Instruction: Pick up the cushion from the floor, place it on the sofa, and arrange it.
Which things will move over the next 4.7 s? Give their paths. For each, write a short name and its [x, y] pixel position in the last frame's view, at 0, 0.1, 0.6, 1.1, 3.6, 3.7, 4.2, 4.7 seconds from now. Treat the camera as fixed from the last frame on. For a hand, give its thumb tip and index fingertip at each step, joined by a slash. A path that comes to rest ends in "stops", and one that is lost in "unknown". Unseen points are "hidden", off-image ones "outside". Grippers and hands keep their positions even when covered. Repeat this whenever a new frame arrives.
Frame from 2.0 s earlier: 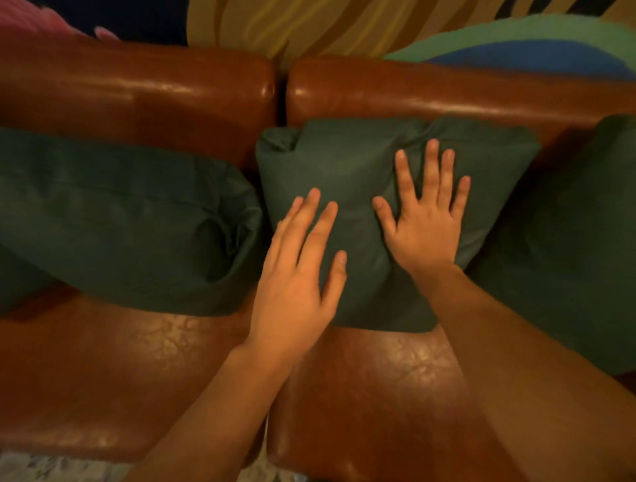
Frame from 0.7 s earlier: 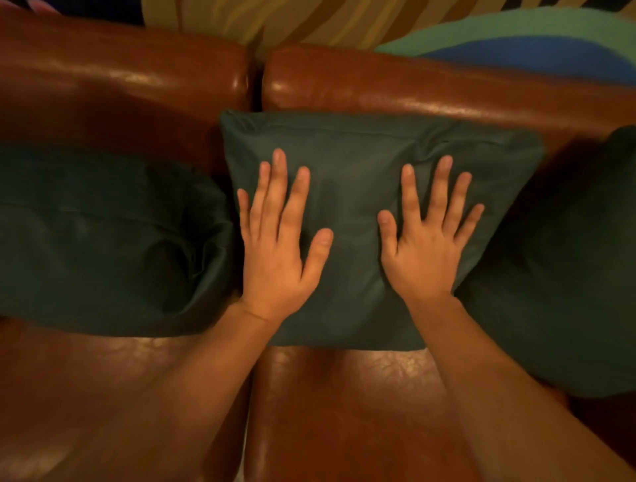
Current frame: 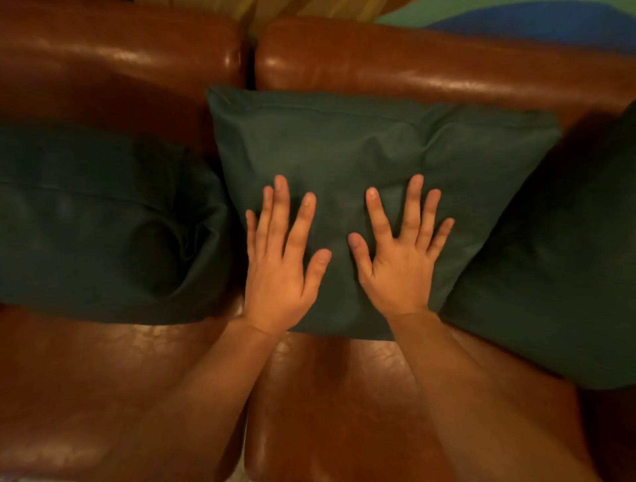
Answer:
dark green cushion: [363, 209] [364, 207] [367, 209] [365, 195] hidden hidden hidden [359, 218]
left hand: [323, 242]/[300, 192] [327, 229]/[304, 185] [321, 280]/[280, 241] [312, 277]/[276, 246] unknown
right hand: [355, 233]/[377, 189] [358, 257]/[385, 210] [360, 271]/[384, 231] [364, 267]/[390, 231] unknown

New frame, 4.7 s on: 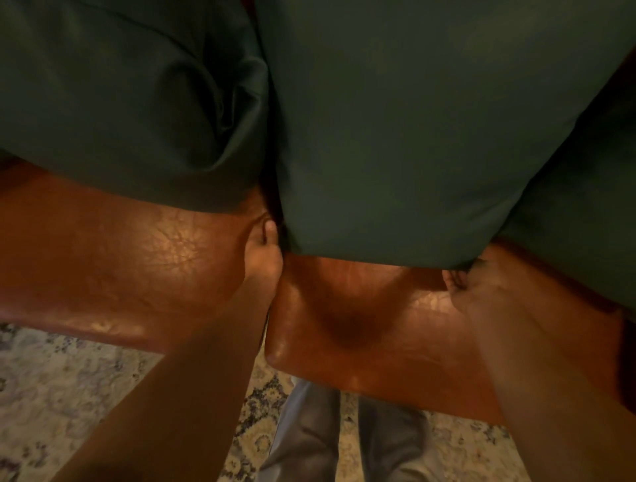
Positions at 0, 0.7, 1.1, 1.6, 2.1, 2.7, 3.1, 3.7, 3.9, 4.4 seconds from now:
dark green cushion: [417, 99] [412, 97] [415, 97] [419, 86] [453, 77] [476, 74] [468, 85] [468, 86] [469, 79] [495, 50]
left hand: [270, 220]/[270, 221] [285, 209]/[293, 208] [277, 187]/[279, 188] [282, 142]/[286, 155] [309, 88]/[286, 98] outside outside outside outside outside
right hand: [471, 251]/[460, 244] [513, 210]/[501, 213] [525, 187]/[520, 184] [583, 140]/[556, 134] outside/[589, 108] outside outside outside outside outside

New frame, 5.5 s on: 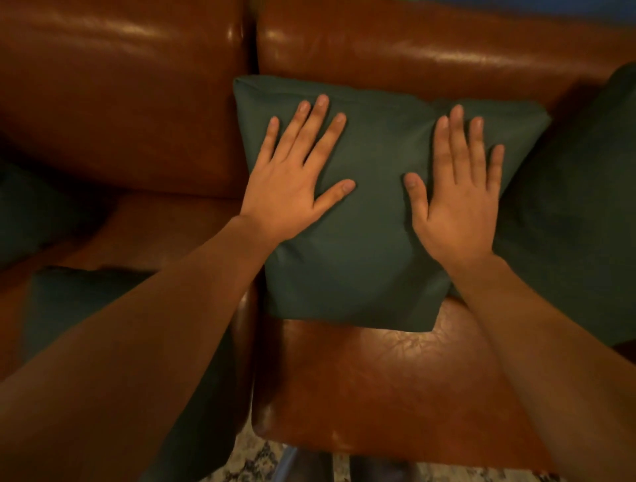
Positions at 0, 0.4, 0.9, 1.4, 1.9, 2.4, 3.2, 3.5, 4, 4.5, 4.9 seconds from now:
dark green cushion: [129, 363] [129, 363] [129, 363] [129, 363] [106, 392] [105, 344] [139, 330] [140, 327] [140, 323] [154, 321] [158, 320]
left hand: [348, 177]/[333, 114] [323, 176]/[307, 132] [202, 244]/[197, 217] [69, 305]/[81, 284] [92, 303]/[94, 274] [86, 262]/[91, 233] [97, 308]/[81, 273] [125, 295]/[115, 261] [100, 330]/[88, 289] [135, 352]/[116, 312] [149, 360]/[134, 321]
right hand: [416, 170]/[455, 120] [406, 162]/[436, 127] [231, 225]/[254, 196] [89, 302]/[131, 272] [127, 289]/[148, 281] [106, 243]/[135, 221] [139, 276]/[167, 243] [151, 254]/[176, 224] [150, 309]/[180, 274] [176, 343]/[206, 309] [186, 375]/[210, 332]

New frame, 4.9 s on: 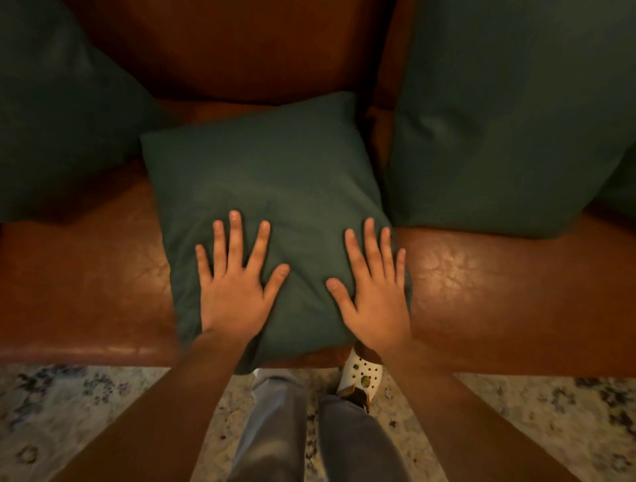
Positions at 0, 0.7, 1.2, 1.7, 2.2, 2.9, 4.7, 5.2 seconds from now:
dark green cushion: [278, 229] [277, 232] [272, 234] [272, 229] [273, 229] [276, 230] [280, 222] [248, 37]
left hand: [281, 268]/[259, 227] [271, 272]/[245, 230] [259, 273]/[229, 235] [164, 363]/[176, 366] [153, 362]/[164, 361] [152, 363]/[164, 361] [152, 100]/[157, 142] outside
right hand: [334, 276]/[353, 231] [282, 240]/[295, 195] [303, 248]/[303, 212] [389, 314]/[400, 320] [419, 318]/[419, 312] [406, 334]/[405, 317] [347, 95]/[369, 122] outside

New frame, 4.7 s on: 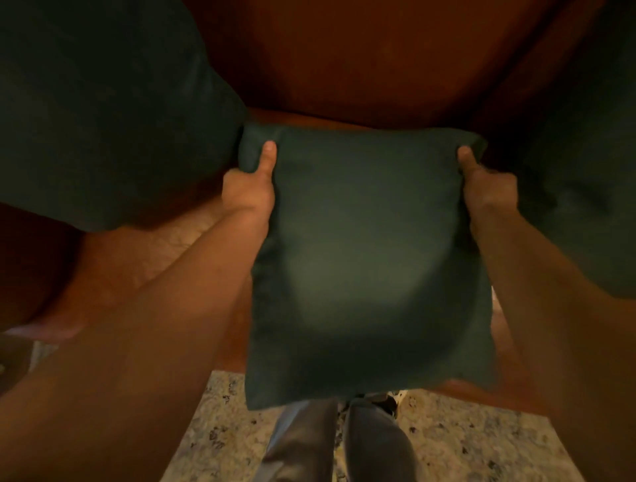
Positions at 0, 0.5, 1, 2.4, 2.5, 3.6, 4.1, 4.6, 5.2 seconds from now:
dark green cushion: [368, 258] [400, 101] [404, 83] [393, 106] [396, 105] [342, 103] stops
dark green cushion: [94, 104] [94, 104] [94, 104] [94, 104] [94, 104] [129, 63] [122, 54] [129, 54] [131, 50]
left hand: [269, 134]/[256, 166] outside outside [379, 49]/outside [356, 44]/outside outside outside outside [99, 120]/[45, 72]
right hand: [464, 143]/[472, 166] outside/[597, 58] outside [439, 49]/outside [437, 37]/outside outside outside [34, 49]/outside [93, 102]/[87, 21]

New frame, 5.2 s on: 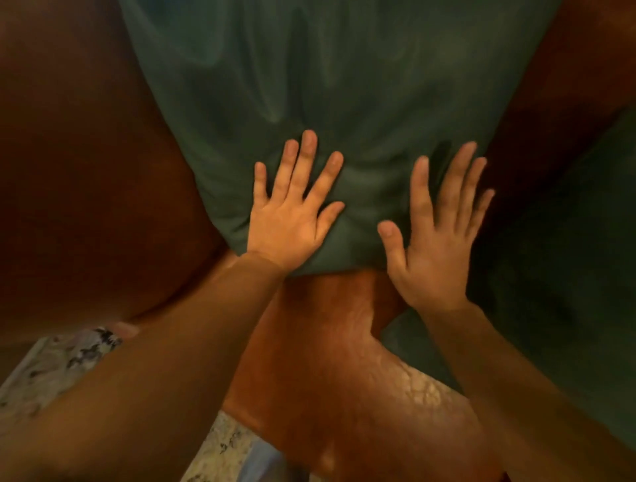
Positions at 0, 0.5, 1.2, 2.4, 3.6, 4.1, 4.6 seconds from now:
dark green cushion: [333, 114] [335, 123] [339, 102] [342, 123] [343, 133] [338, 134] [340, 107]
left hand: [335, 197]/[327, 150] [337, 219]/[326, 177] [232, 281]/[229, 271] [243, 264]/[249, 264] [239, 264]/[243, 264] [204, 230]/[209, 226] [241, 163]/[194, 162]
right hand: [386, 211]/[429, 153] [373, 202]/[414, 148] [403, 222]/[438, 186] [421, 239]/[402, 234] [415, 244]/[408, 232] [471, 186]/[469, 181] [511, 125]/[497, 126]

